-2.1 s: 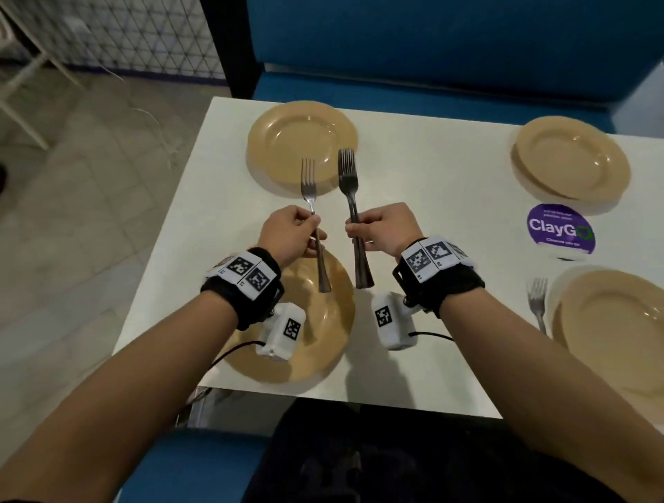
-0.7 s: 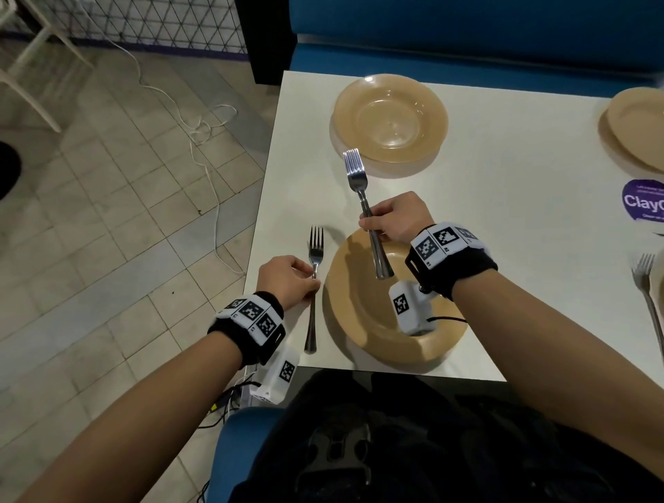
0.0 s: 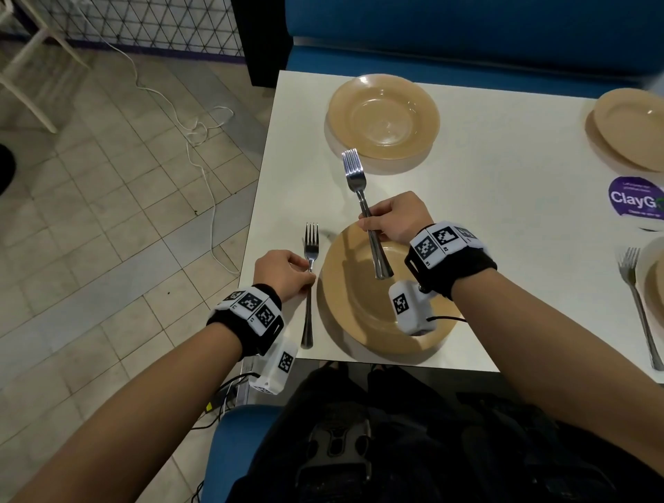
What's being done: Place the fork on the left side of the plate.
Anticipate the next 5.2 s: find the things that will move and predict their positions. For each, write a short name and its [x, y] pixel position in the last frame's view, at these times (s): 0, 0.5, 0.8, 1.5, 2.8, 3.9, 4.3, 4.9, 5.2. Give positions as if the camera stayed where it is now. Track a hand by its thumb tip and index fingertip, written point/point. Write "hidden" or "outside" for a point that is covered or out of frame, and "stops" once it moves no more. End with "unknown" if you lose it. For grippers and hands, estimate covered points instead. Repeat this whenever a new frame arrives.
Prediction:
metal fork: [366, 214] [365, 214] [364, 215] [366, 209] [650, 171] outside stops
metal fork: [366, 214] [365, 214] [364, 215] [366, 209] [661, 131] outside outside stops
left hand: [314, 275]/[308, 266] [309, 279]/[305, 268] [310, 280]/[307, 267] [313, 245]/[310, 234] [656, 135]/[647, 154] outside outside stops
right hand: [357, 222]/[359, 218] [354, 222]/[357, 219] [353, 223]/[356, 220] [355, 215]/[358, 211] outside outside outside outside outside

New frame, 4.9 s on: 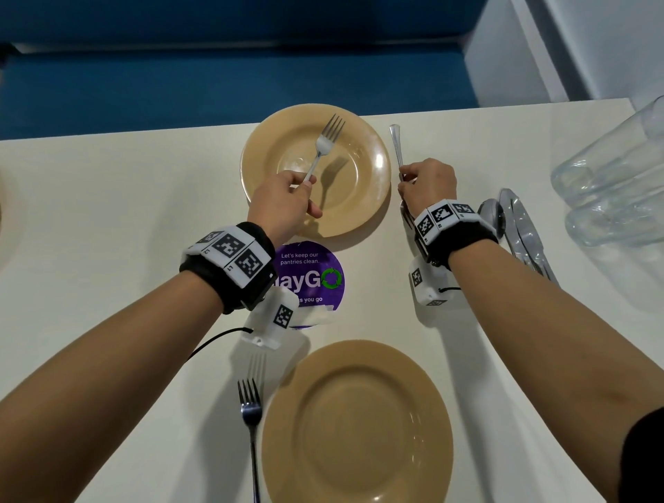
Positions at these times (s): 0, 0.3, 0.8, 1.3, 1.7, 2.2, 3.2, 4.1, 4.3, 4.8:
metal fork: [402, 174] [400, 172] [396, 170] [390, 158] [385, 149] stops
metal fork: [310, 172] [311, 169] [309, 168] [280, 171] [104, 234] outside outside outside stops
left hand: [307, 176]/[316, 175] [306, 174]/[316, 173] [304, 173]/[314, 173] [280, 173]/[287, 180] [130, 217]/[119, 231] outside [4, 213]/[29, 210] [1, 201]/[25, 208] [1, 202]/[25, 208] outside/[27, 194]
right hand: [410, 181]/[404, 168] [407, 175]/[402, 162] [402, 173]/[397, 161] [360, 134]/[360, 123] [146, 220]/[145, 211] [3, 227]/[16, 223] [31, 213]/[41, 206] [26, 212]/[34, 208] [28, 216]/[35, 211] [19, 212]/[33, 209]

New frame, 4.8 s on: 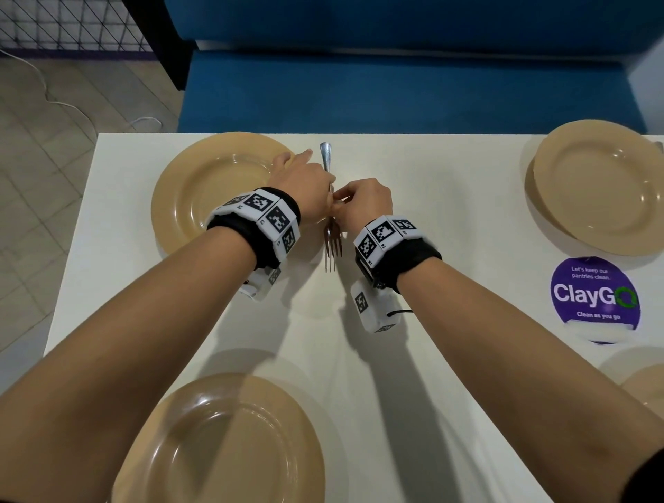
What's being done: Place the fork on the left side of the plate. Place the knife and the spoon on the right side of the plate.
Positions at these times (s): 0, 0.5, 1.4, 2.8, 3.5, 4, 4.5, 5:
left hand: [328, 187]/[329, 185] [442, 189]/[446, 169] outside outside outside outside outside outside
right hand: [329, 202]/[332, 200] [460, 203]/[468, 189] outside outside outside outside outside outside

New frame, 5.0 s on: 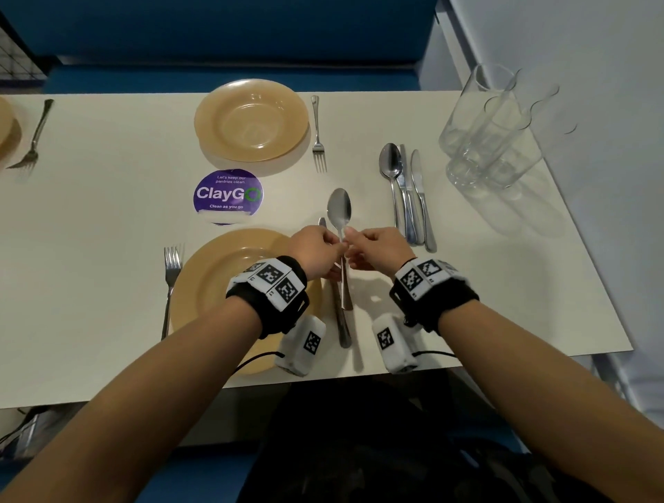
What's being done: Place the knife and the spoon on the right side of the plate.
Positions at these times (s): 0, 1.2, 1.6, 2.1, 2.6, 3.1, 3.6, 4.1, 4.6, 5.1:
metal table knife: [336, 290] [340, 285] [337, 286] [334, 288] [333, 290] [331, 290] [332, 292] [332, 293] [332, 293] [334, 315]
metal spoon: [342, 247] [354, 284] [348, 287] [348, 291] [349, 293] [346, 293] [346, 296] stops
left hand: [347, 242]/[343, 249] [339, 293]/[337, 296] [332, 287]/[333, 291] [334, 297]/[333, 299] [336, 301]/[333, 306] [333, 299]/[332, 306] [334, 305]/[334, 312] [334, 310]/[335, 314] [342, 292]/[336, 288] [402, 198]/[384, 192]
right hand: [345, 232]/[345, 249] [349, 282]/[355, 273] [346, 284]/[350, 274] [348, 291]/[348, 277] [349, 295]/[349, 278] [346, 295]/[345, 279] [346, 298]/[346, 281] [347, 298]/[347, 282] [351, 285]/[352, 274] [427, 204]/[432, 203]

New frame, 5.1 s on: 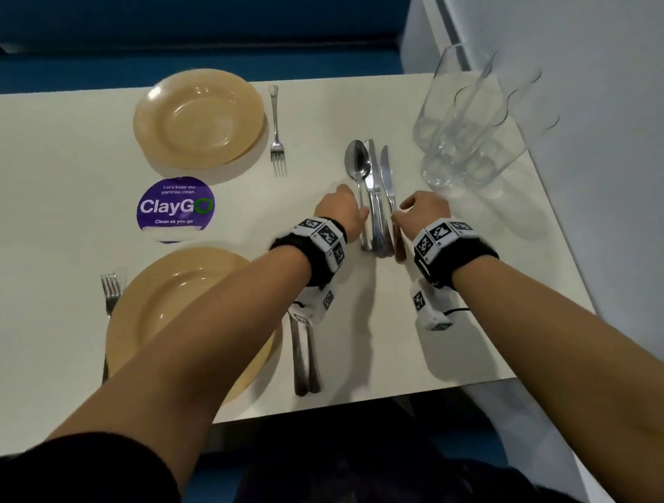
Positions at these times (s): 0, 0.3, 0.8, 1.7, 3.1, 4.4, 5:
metal table knife: [392, 203] [394, 200] [383, 176] outside outside outside outside
metal spoon: [361, 195] [361, 194] [344, 181] outside outside outside outside
left hand: [366, 206]/[348, 197] [363, 202]/[356, 211] [348, 187]/[349, 197] outside outside outside outside
right hand: [396, 210]/[402, 207] [399, 218]/[402, 227] [373, 190]/[380, 200] outside outside outside outside

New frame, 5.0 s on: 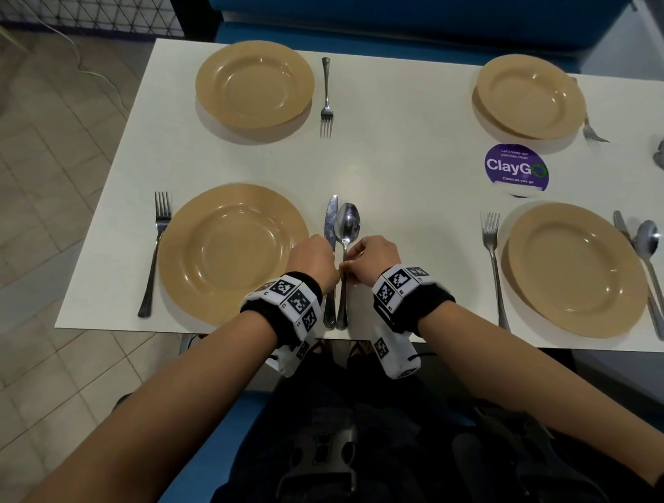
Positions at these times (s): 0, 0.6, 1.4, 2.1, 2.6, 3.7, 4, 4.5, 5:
metal table knife: hidden hidden hidden outside outside outside [532, 97] [464, 83] [449, 100]
metal spoon: hidden hidden hidden outside outside [644, 100] [501, 79] [402, 51] [417, 62]
left hand: [333, 263]/[324, 255] [333, 266]/[326, 255] [337, 253]/[331, 251] [570, 170]/[561, 153] outside [615, 110]/[608, 122] [478, 95]/[472, 103] [387, 66]/[389, 74] [398, 87]/[407, 84]
right hand: [343, 268]/[349, 265] [344, 267]/[349, 269] [344, 258]/[352, 256] [579, 169]/[583, 169] outside [626, 117]/[631, 120] [494, 110]/[499, 110] [454, 102]/[454, 102] [440, 114]/[450, 109]

